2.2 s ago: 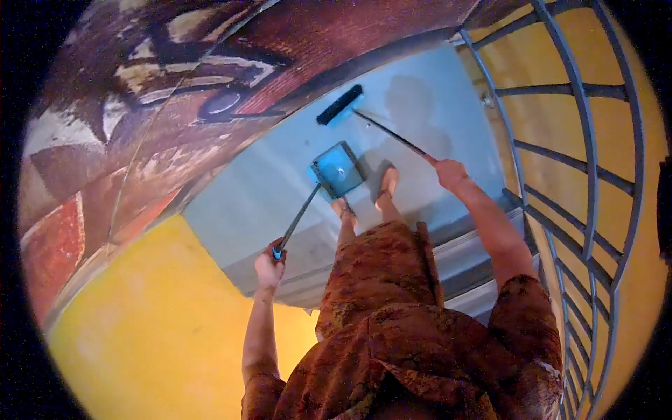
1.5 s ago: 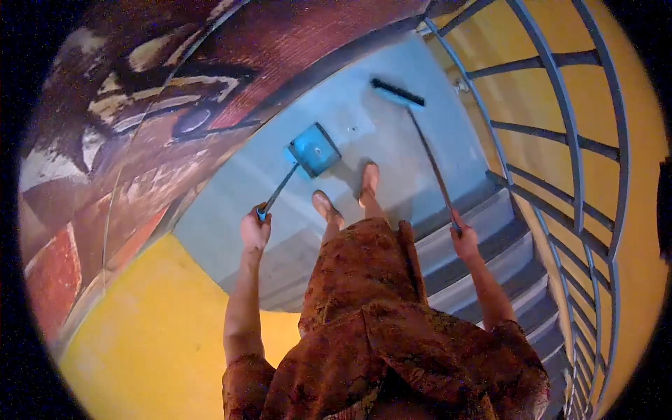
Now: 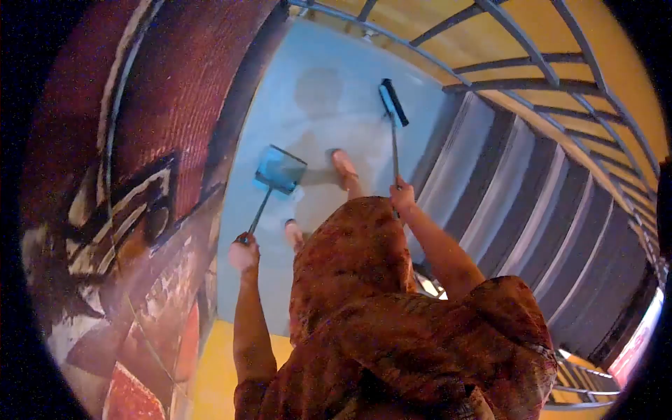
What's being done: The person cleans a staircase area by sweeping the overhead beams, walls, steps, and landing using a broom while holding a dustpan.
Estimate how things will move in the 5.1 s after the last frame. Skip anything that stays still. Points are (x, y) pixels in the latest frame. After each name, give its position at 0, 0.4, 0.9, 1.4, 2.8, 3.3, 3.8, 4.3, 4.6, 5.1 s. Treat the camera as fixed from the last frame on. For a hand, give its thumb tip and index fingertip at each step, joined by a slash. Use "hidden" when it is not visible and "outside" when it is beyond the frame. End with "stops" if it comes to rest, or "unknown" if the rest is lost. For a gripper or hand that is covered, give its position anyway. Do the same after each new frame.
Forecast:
blue broom with black bristles: (393, 104) (287, 173) (357, 182) (344, 216) (277, 177) (239, 288) (254, 284) (264, 292) (280, 281) (310, 274)
blue long-handled dustpan: (279, 170) (253, 222) (256, 236) (261, 251) (247, 301) (241, 323) (249, 332) (253, 331) (254, 325) (249, 328)
left hand: (249, 235)/(247, 236) (221, 289)/(222, 288) (219, 327)/(223, 327) (225, 328)/(229, 329) (253, 375)/(256, 373) (258, 374)/(261, 373) (263, 373)/(267, 372) (267, 376)/(270, 375) stops
right hand: (393, 185)/(395, 177) (327, 258)/(327, 245) (360, 284)/(365, 273) (354, 303)/(356, 292) (306, 236)/(307, 226) (298, 325)/(291, 316) (320, 331)/(319, 323) (315, 333)/(312, 326) (332, 337)/(333, 328) (328, 309)/(326, 306)

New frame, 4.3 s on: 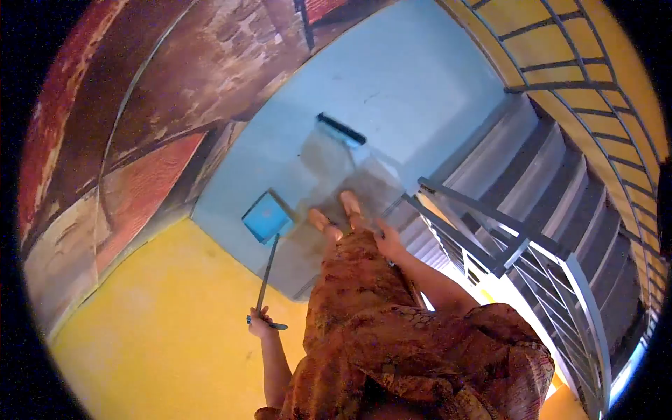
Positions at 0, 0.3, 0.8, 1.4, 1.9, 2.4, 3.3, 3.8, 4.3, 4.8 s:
blue broom with black bristles: (341, 131) (379, 113) (404, 138) (267, 184) (233, 212) (277, 151) (185, 230) (207, 238) (218, 246) (207, 219)
blue long-handled dustpan: (268, 217) (277, 205) (270, 202) (254, 246) (250, 261) (242, 263) (229, 280) (233, 282) (233, 283) (231, 287)
left hand: (250, 307)/(256, 307) (249, 303)/(256, 304) (252, 306)/(258, 305) (256, 318)/(262, 317) (259, 320)/(264, 320) (258, 321)/(262, 319) (251, 320)/(254, 319) (254, 320)/(256, 320) (253, 319)/(255, 320) (250, 318)/(250, 318)
right hand: (379, 229)/(378, 216) (410, 234)/(413, 221) (401, 203)/(400, 200) (285, 265)/(285, 252) (296, 277)/(295, 261) (296, 194)/(295, 192) (241, 245)/(242, 233) (284, 236)/(268, 228) (281, 217)/(274, 213) (275, 251)/(266, 239)

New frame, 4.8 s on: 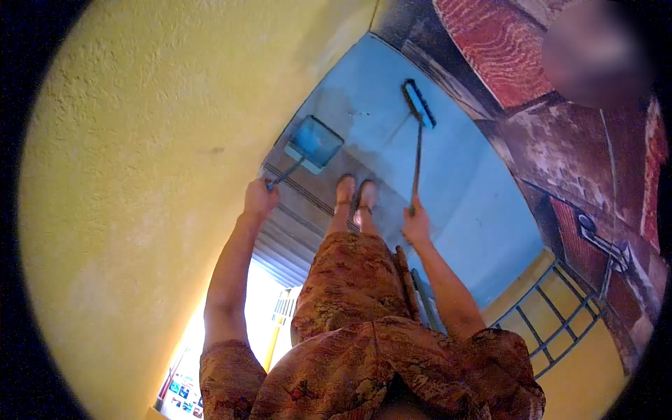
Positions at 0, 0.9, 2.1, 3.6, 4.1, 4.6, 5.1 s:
blue broom with black bristles: (419, 104) (380, 81) (464, 266) (445, 255) (460, 272) (509, 221) (429, 189)
blue long-handled dustpan: (315, 143) (311, 146) (352, 156) (329, 198) (344, 184) (366, 170) (335, 188)
left hand: (276, 186)/(270, 182) (282, 187)/(275, 186) (277, 186)/(274, 183) (269, 205)/(267, 209) (272, 199)/(270, 200) (294, 187)/(290, 187) (265, 221)/(263, 216)
right hand: (406, 212)/(414, 195) (397, 201)/(401, 180) (454, 283)/(453, 287) (394, 319)/(404, 311) (435, 273)/(434, 274) (481, 251)/(482, 249) (410, 269)/(417, 256)

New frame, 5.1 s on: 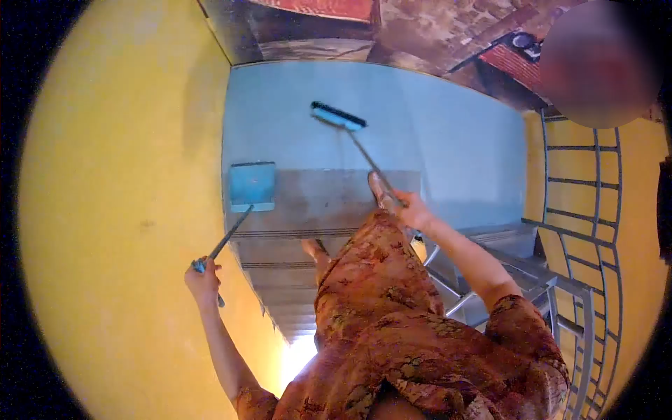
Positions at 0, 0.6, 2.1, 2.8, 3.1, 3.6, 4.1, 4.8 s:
blue broom with black bristles: (339, 117) (329, 125) (304, 94) (394, 90) (328, 90) (253, 141) (358, 91) (334, 87)
blue long-handled dustpan: (252, 186) (258, 243) (255, 269) (259, 268) (269, 274) (258, 273) (265, 275) (270, 269)
left hand: (209, 261)/(207, 259) (214, 356)/(213, 352) (260, 366)/(261, 364) (272, 368)/(271, 367) (273, 364)/(272, 362) (275, 358)/(273, 355) (284, 356)/(281, 354) (282, 352)/(280, 351)
right hand: (395, 207)/(393, 190) (395, 245)/(396, 230) (374, 161)/(370, 146) (413, 133)/(412, 135) (377, 168)/(377, 155) (356, 235)/(351, 217) (378, 129)/(377, 131) (403, 166)/(402, 153)

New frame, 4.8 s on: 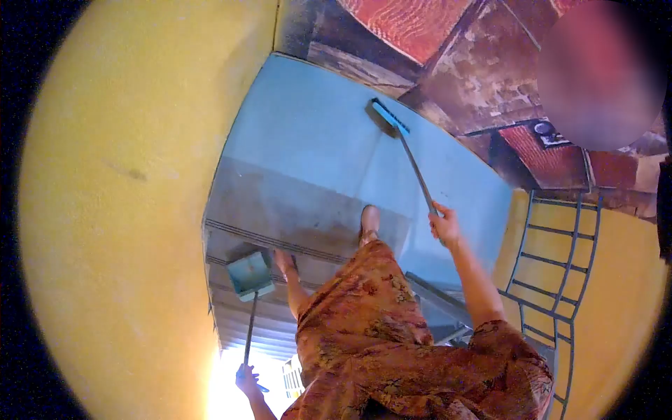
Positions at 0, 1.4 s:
blue broom with black bristles: (390, 117) (245, 158)
blue long-handled dustpan: (251, 275) (224, 278)
left hand: (247, 366)/(244, 364) (236, 357)/(230, 352)
right hand: (429, 213)/(429, 200) (305, 247)/(307, 239)

